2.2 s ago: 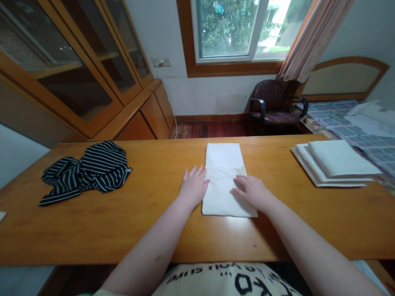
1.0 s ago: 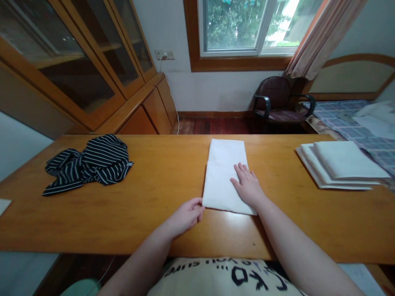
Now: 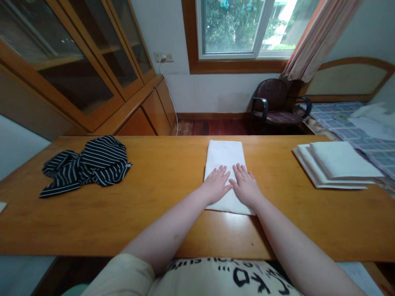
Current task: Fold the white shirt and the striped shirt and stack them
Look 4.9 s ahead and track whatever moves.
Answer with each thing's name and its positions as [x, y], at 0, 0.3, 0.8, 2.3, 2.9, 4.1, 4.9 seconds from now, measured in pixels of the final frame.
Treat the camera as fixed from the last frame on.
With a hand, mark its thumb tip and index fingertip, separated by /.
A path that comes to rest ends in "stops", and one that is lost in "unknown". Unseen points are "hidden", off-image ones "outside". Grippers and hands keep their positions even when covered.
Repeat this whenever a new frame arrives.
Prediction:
white shirt: [226, 173] [226, 173] [227, 173] [222, 167] [226, 161] [224, 163] [225, 177]
left hand: [230, 184]/[229, 171] [219, 173]/[218, 162] [199, 186]/[209, 169] unknown
right hand: [230, 179]/[233, 167] [230, 180]/[234, 166] [246, 172]/[237, 170] [239, 179]/[236, 173] [239, 172]/[238, 175] [241, 170]/[244, 170] [244, 171]/[247, 179]

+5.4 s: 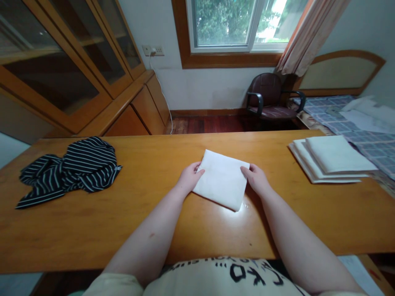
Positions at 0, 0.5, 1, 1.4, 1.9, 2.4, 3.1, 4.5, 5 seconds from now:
white shirt: [222, 179] [220, 179] [220, 180] [222, 180] [215, 177] [211, 178] [214, 182] stops
left hand: [203, 170]/[203, 163] [230, 176]/[226, 160] [229, 177]/[226, 161] [220, 168]/[217, 156] [218, 162]/[218, 152] [222, 176]/[217, 163] [225, 192]/[221, 172] [203, 172]/[200, 160] [214, 184]/[212, 169]
right hand: [241, 167]/[241, 168] [241, 169]/[243, 166] [235, 172]/[238, 160] [221, 190]/[232, 166] [219, 196]/[226, 172] [233, 174]/[232, 180] [228, 180]/[224, 167] [220, 188]/[217, 172] [218, 192]/[219, 169]

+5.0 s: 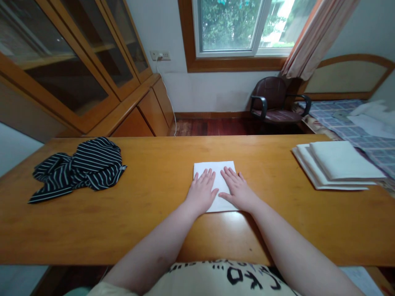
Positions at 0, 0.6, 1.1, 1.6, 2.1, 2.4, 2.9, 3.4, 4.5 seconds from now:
white shirt: [217, 186] [215, 190] [215, 189] [216, 189] [216, 190] [216, 190] [216, 190] [216, 189] [209, 191]
left hand: [215, 186]/[214, 171] [210, 216]/[205, 179] [211, 219]/[205, 179] [210, 219]/[204, 179] [209, 217]/[204, 180] [217, 187]/[212, 173] [196, 180]/[195, 167] [199, 181]/[192, 168] [189, 178]/[202, 177]
right hand: [219, 194]/[221, 171] [230, 216]/[225, 174] [214, 221]/[211, 182] [227, 211]/[225, 180] [219, 182]/[223, 166] [223, 181]/[227, 166] [223, 181]/[226, 166] [231, 172]/[233, 170] [224, 185]/[217, 177]

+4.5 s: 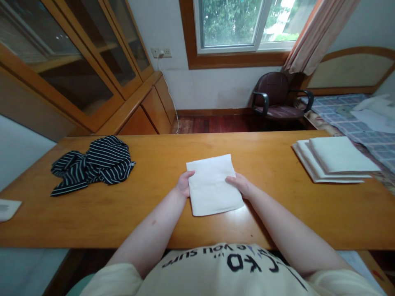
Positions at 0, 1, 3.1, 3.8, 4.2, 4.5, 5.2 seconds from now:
white shirt: [213, 184] [210, 172] [347, 150] [351, 150] stops
left hand: [194, 173]/[206, 172] [191, 166]/[191, 159] [196, 166]/[200, 164] [196, 166]/[201, 163] [196, 166]/[201, 164] [197, 166]/[201, 164] [163, 163]/[157, 157]
right hand: [227, 178]/[220, 171] [239, 173]/[226, 170] [355, 133]/[377, 128] [316, 136]/[336, 133] [312, 136]/[336, 133] [259, 152]/[260, 159] [239, 163]/[243, 170]

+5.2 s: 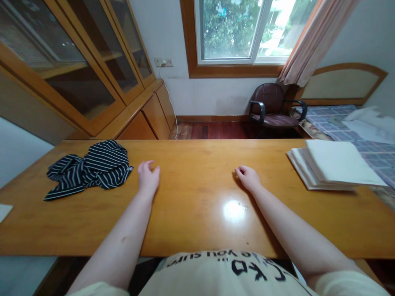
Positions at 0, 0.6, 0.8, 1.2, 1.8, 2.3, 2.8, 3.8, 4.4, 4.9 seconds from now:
black shirt with white stripes: [91, 169] [104, 172] [130, 175] [184, 177] [189, 176] [204, 174] [203, 174] [214, 173] [212, 175] [211, 175]
left hand: [162, 168]/[155, 162] [154, 175]/[148, 170] [180, 181]/[178, 175] [221, 206]/[224, 190] [192, 181]/[191, 173] [166, 173]/[165, 169] [198, 191]/[202, 184] [185, 180]/[184, 174] [200, 193]/[207, 178] [196, 185]/[193, 171]
right hand: [235, 169]/[239, 176] [235, 169]/[239, 177] [235, 170]/[238, 177] [234, 170]/[237, 176] [219, 184]/[218, 179] [248, 165]/[246, 168] [224, 190]/[223, 171] [285, 161]/[273, 159] [236, 177]/[236, 164] [266, 162]/[264, 161]

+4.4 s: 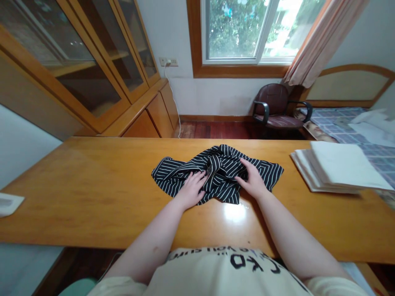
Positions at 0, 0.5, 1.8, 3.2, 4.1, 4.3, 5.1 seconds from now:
black shirt with white stripes: [216, 173] [214, 173] [213, 168] [215, 196] [215, 199] [214, 197] [212, 194]
left hand: [203, 191]/[209, 176] [199, 183]/[195, 169] [195, 180]/[193, 170] [205, 181]/[210, 180] [201, 180]/[203, 172] [201, 173]/[195, 162] [189, 170]/[189, 167]
right hand: [239, 176]/[238, 164] [269, 163]/[267, 161] [257, 168]/[254, 166] [241, 181]/[231, 172] [242, 175]/[238, 165] [239, 182]/[233, 169] [239, 172]/[241, 174]

